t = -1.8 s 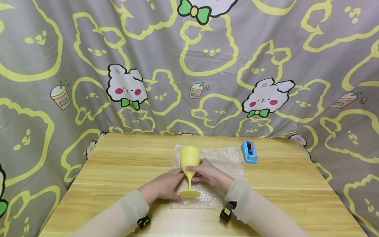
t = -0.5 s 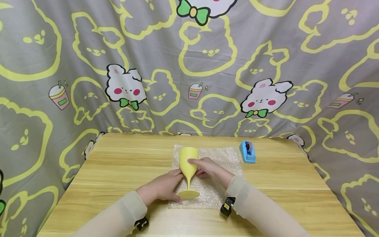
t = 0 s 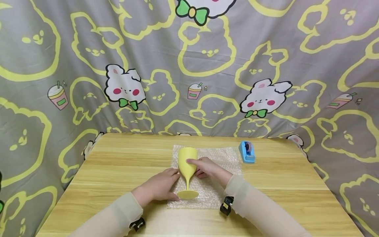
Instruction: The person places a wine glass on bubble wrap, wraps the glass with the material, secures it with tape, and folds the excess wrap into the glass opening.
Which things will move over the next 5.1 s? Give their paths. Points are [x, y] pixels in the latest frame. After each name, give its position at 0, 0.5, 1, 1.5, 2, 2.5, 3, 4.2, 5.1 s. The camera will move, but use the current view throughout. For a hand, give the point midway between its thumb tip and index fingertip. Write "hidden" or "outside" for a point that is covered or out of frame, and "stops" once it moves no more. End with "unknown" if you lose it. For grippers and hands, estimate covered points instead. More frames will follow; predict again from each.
left hand: [180, 188] [176, 170] [173, 165] [177, 166] [180, 165] [181, 163] [182, 161] [186, 161] [187, 158]
right hand: [190, 165] [190, 166] [190, 166] [196, 161] [198, 160] [198, 162] [197, 162] [200, 160] [201, 160]

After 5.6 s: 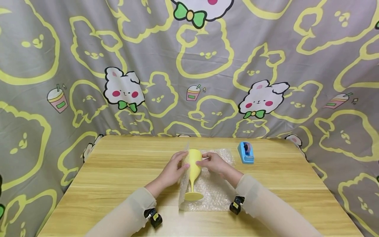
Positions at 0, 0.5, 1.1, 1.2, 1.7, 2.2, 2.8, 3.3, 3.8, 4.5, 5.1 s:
left hand: [188, 159] [190, 159] [192, 159] [192, 160] [195, 161] [195, 161] [195, 161] [196, 162] [197, 162] [191, 157] [190, 160]

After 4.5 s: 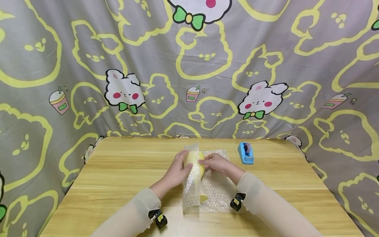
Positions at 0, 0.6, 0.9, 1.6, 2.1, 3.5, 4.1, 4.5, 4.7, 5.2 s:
right hand: [201, 164] [203, 164] [203, 164] [202, 165] [205, 164] [206, 164] stops

